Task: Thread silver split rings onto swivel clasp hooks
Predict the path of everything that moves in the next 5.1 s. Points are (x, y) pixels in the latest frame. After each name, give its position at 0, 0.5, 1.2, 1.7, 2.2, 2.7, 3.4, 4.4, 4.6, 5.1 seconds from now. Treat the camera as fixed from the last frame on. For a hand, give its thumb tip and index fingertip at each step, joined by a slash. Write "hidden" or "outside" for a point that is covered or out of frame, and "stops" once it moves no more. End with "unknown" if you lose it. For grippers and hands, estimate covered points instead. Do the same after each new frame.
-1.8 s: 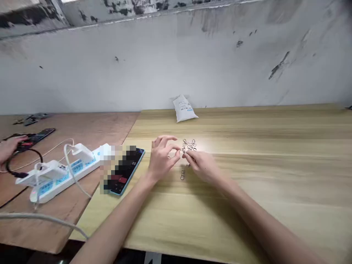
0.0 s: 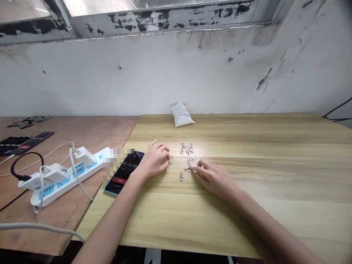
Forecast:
silver swivel clasp: hidden hidden hidden (192, 158) (191, 162) (190, 162) (187, 164) (188, 159) stops
left hand: (168, 160)/(169, 162) (175, 171)/(179, 161) (191, 163)/(188, 162) (188, 160)/(190, 161) (190, 162)/(192, 163) (189, 163)/(192, 164) (184, 163)/(186, 163) (181, 159)/(184, 160) (182, 161)/(184, 163) (182, 158)/(186, 158)
right hand: (196, 171)/(193, 170) (177, 197)/(175, 173) (195, 177)/(195, 158) (198, 168)/(196, 156) (193, 164)/(190, 165) (192, 161)/(189, 162) (189, 166)/(186, 160) (193, 157)/(189, 158) (197, 159)/(188, 159) (188, 162)/(185, 163)

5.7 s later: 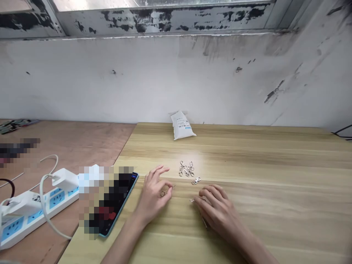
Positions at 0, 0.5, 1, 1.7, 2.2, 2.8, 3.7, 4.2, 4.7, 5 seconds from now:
silver swivel clasp: (193, 201) (201, 202) hidden hidden hidden hidden hidden hidden hidden hidden
silver swivel clasp: (196, 180) (196, 182) (187, 184) (185, 189) (186, 190) (183, 188) (185, 194) (182, 195) (192, 213) (192, 213)
silver split ring: (173, 186) (169, 193) hidden hidden hidden hidden hidden hidden hidden hidden
silver split ring: hidden hidden hidden hidden (183, 189) (182, 187) (182, 189) (178, 180) (169, 194) hidden
left hand: (169, 187)/(172, 190) (162, 192)/(166, 193) (183, 184)/(188, 184) (183, 187)/(186, 188) (181, 189)/(182, 192) (178, 187)/(183, 188) (178, 188)/(181, 192) (173, 181)/(175, 183) (166, 184)/(166, 189) (183, 168)/(183, 169)
right hand: (201, 203)/(194, 203) (201, 184)/(196, 178) (192, 184)/(185, 182) (188, 187)/(184, 186) (186, 190)/(181, 191) (186, 191)/(183, 194) (186, 203)/(186, 209) (189, 194)/(181, 195) (198, 201)/(195, 203) (198, 195)/(193, 198)

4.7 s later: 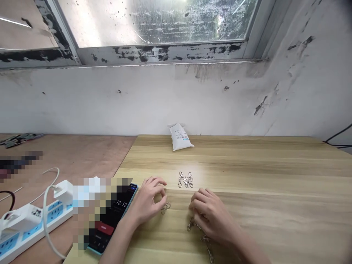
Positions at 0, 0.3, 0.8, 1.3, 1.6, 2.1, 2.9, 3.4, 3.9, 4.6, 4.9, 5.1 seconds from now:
silver swivel clasp: hidden (182, 177) (175, 184) (187, 199) (188, 199) (186, 203) (185, 197) (185, 197) (192, 194) (194, 212) stops
silver split ring: hidden hidden hidden hidden hidden hidden (183, 197) (184, 195) (186, 198) (170, 205) stops
left hand: (166, 196)/(165, 201) (181, 179)/(182, 179) (176, 183)/(176, 187) (184, 199)/(187, 201) (186, 201)/(189, 205) (184, 206)/(187, 210) (181, 198)/(183, 200) (180, 194)/(182, 195) (182, 199)/(184, 201) (170, 201)/(165, 202) (169, 193)/(163, 199) (170, 193)/(164, 200)
right hand: (197, 212)/(194, 215) (197, 206)/(193, 210) (193, 204)/(187, 204) (189, 201)/(185, 204) (190, 200)/(184, 201) (188, 204)/(185, 207) (189, 203)/(184, 202) (188, 202)/(184, 200) (199, 194)/(197, 199) (194, 203)/(194, 206) (190, 185)/(190, 186) (188, 187)/(187, 189)

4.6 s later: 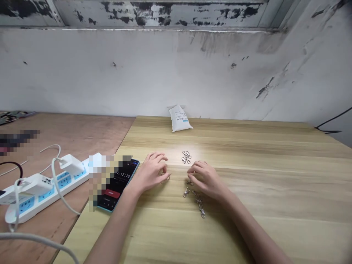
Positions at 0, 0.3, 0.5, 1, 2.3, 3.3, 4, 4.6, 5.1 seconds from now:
silver swivel clasp: hidden (185, 160) (183, 160) (182, 161) (181, 169) (182, 166) (182, 172) (180, 166) (176, 168)
left hand: (169, 173)/(164, 174) (169, 166)/(163, 171) (169, 167)/(164, 172) (171, 168)/(168, 174) (179, 168)/(179, 169) (180, 168)/(181, 167) (180, 167)/(181, 169) (177, 167)/(180, 167) (174, 164)/(177, 165)
right hand: (191, 175)/(190, 177) (187, 161)/(187, 162) (185, 162)/(184, 165) (186, 162)/(184, 165) (181, 168)/(181, 173) (184, 166)/(182, 177) (180, 171)/(179, 181) (182, 170)/(179, 170) (181, 171)/(178, 166)

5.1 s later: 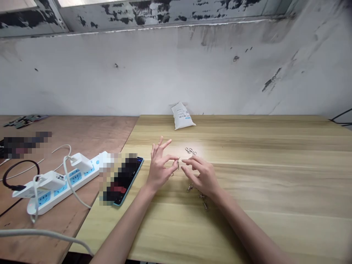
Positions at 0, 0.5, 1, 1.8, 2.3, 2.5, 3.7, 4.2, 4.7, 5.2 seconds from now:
silver swivel clasp: (178, 164) (184, 162) (174, 181) (178, 175) (179, 173) (177, 176) (188, 177) (193, 177) hidden hidden
silver swivel clasp: hidden hidden (195, 160) (195, 160) (195, 160) (195, 160) (195, 160) (195, 160) (189, 168) (186, 166)
silver split ring: hidden hidden hidden (176, 174) (177, 173) (176, 176) (174, 186) stops
left hand: (177, 160)/(179, 161) (179, 163)/(180, 165) (172, 174)/(173, 178) (174, 175)/(176, 175) (175, 172)/(176, 175) (175, 174)/(176, 177) (151, 175)/(150, 167) (169, 176)/(168, 172) (187, 166)/(188, 165) (185, 167)/(185, 168)
right hand: (184, 167)/(180, 162) (187, 162)/(185, 164) (178, 187)/(171, 189) (184, 179)/(177, 179) (184, 180)/(177, 180) (184, 181)/(175, 181) (191, 175)/(188, 176) (196, 160)/(195, 164) (192, 169)/(190, 169) (189, 167)/(187, 167)

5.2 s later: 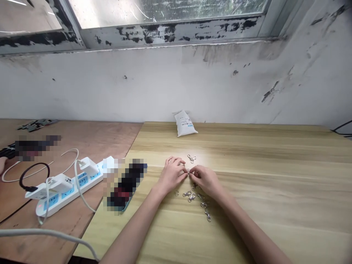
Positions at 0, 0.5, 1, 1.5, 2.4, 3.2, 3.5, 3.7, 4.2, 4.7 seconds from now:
silver swivel clasp: (189, 172) (188, 171) (189, 172) (192, 168) (190, 166) (187, 165) (188, 166) (191, 164) (187, 168) (187, 168)
left hand: (187, 173)/(187, 175) (186, 169)/(187, 172) (187, 173)/(187, 173) (187, 171)/(187, 172) (188, 172)/(191, 172) (184, 166)/(188, 167) (185, 166)/(188, 168) (183, 166)/(186, 167) stops

